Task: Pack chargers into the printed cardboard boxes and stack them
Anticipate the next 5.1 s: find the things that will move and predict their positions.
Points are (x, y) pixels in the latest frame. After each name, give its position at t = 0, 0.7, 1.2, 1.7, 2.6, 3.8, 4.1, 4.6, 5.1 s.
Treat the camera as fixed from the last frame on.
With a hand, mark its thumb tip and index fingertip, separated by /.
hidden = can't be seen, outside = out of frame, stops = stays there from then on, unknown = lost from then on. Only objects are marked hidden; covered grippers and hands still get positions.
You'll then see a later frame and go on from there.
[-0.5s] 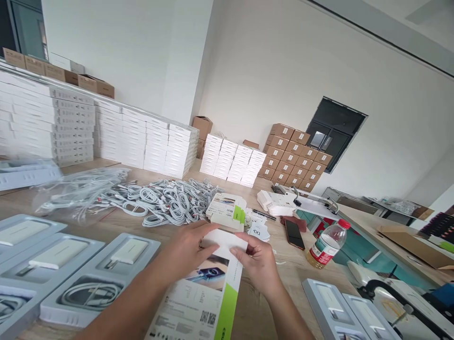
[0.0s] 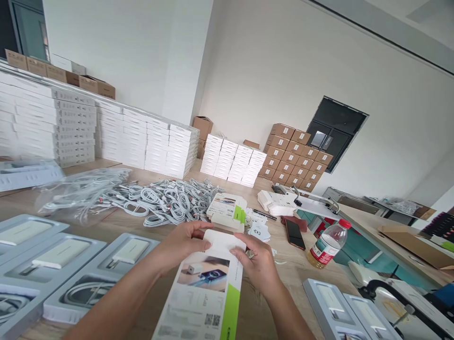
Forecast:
white and green printed charger box: (204, 291) (204, 290) (207, 297) (207, 301) (206, 302) (204, 296) (208, 291) (209, 287) (210, 284)
left hand: (214, 245)/(216, 227) (219, 244)/(218, 240) (222, 254)/(227, 255) (219, 257)/(224, 258) (220, 257)/(225, 257) (223, 255)/(225, 250) (223, 246)/(224, 239) (224, 246)/(225, 227) (223, 240)/(220, 228)
right hand: (235, 248)/(234, 234) (234, 248)/(230, 240) (232, 253)/(230, 258) (232, 255)/(227, 255) (235, 254)/(226, 257) (239, 253)/(230, 254) (233, 256)/(235, 238) (233, 253)/(236, 238) (241, 249)/(241, 234)

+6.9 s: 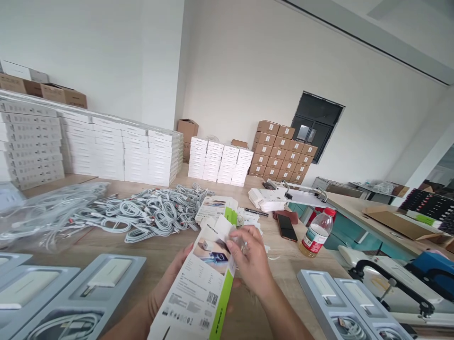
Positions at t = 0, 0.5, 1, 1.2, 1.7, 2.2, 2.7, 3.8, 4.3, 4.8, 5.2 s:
white and green printed charger box: (199, 281) (199, 279) (212, 263) (212, 261) (209, 279) (205, 291) (202, 292) (207, 297) (202, 285) (205, 294) (210, 297)
left hand: (195, 238)/(221, 255) (196, 249)/(226, 255) (207, 240)/(204, 225) (202, 235)/(189, 215) (204, 240)/(205, 228) (208, 252)/(215, 236) (209, 252)/(216, 237) (212, 257)/(216, 238) (202, 243)/(204, 231) (206, 254)/(210, 239) (207, 263)/(214, 243)
right hand: (229, 241)/(230, 236) (233, 239)/(235, 232) (229, 242)/(216, 246) (233, 237)/(230, 223) (238, 235)/(230, 234) (233, 240)/(232, 235) (231, 243)/(231, 245) (227, 255)/(231, 254) (233, 247)/(226, 243) (227, 251)/(225, 250) (233, 245)/(233, 247)

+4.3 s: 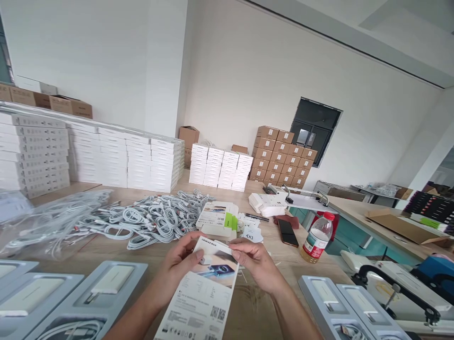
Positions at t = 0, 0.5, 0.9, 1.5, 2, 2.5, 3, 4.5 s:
white and green printed charger box: (204, 291) (206, 300) (212, 303) (217, 310) (216, 312) (223, 275) (219, 252) (229, 253)
plastic tray with charger and cable: (330, 308) (330, 308) (330, 308) (330, 308) (330, 308) (330, 308) (330, 308) (302, 328)
left hand: (204, 248)/(206, 237) (207, 260)/(212, 244) (209, 269)/(215, 249) (209, 275)/(215, 255) (214, 279)/(220, 260) (210, 243)/(205, 243) (199, 242)/(202, 242) (209, 250)/(213, 249)
right hand: (234, 252)/(227, 249) (228, 257)/(226, 256) (234, 251)/(234, 253) (231, 259)/(226, 255) (227, 265)/(227, 266) (247, 243)/(246, 236) (256, 234)/(253, 235) outside/(306, 287)

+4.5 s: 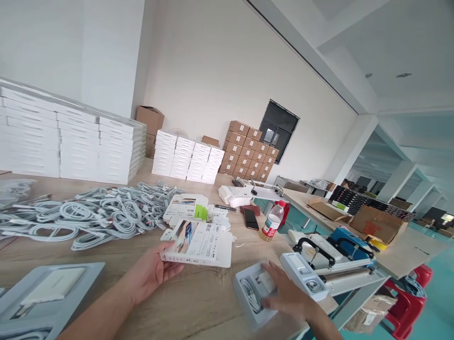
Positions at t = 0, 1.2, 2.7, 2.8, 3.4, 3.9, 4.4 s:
white and green printed charger box: (199, 243) (192, 223) (176, 285) (178, 287) (178, 291) (176, 285) (171, 284)
left hand: (178, 242)/(182, 241) (182, 243)/(180, 226) (184, 252)/(191, 242) (184, 255)/(192, 243) (182, 258)/(188, 238) (180, 246)/(184, 235) (177, 242)/(180, 231)
right hand: (263, 299)/(262, 262) (220, 218)/(228, 204) (208, 238)/(207, 245) (208, 239)/(207, 246) (198, 253)/(202, 252) (206, 243)/(198, 240) (202, 248)/(193, 239)

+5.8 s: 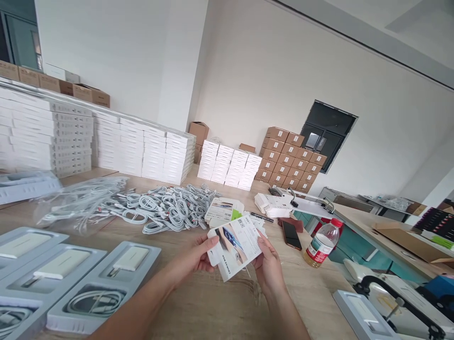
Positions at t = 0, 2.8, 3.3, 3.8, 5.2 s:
white and green printed charger box: (225, 209) (225, 209) (225, 209) (225, 209) (220, 267)
left hand: (222, 238)/(224, 246) outside unknown

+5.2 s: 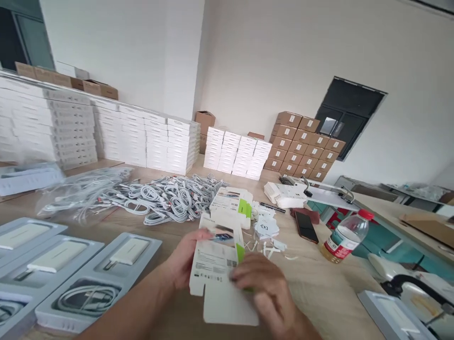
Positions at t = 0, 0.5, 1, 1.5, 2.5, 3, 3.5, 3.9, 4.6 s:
white and green printed charger box: (219, 266) (225, 308) (213, 324) (214, 323) (208, 330) (207, 339) (214, 333) (212, 337) (211, 332)
small white plastic hang tab: hidden hidden hidden hidden hidden hidden hidden (278, 241) (233, 243)
left hand: (213, 232)/(231, 237) (230, 264)/(238, 256) (235, 277)/(233, 273) (236, 279)/(232, 277) (232, 285)/(232, 283) (233, 292)/(232, 291) (237, 285)/(237, 282) (232, 290)/(241, 284) (233, 249)/(233, 273)
right hand: (250, 285)/(235, 271) (251, 268)/(245, 268) (246, 276)/(243, 274) (249, 289)/(246, 294) (246, 279)/(240, 284) (245, 311)/(242, 311) (268, 246)/(264, 245) (283, 245)/(285, 246) (246, 247)/(237, 253)

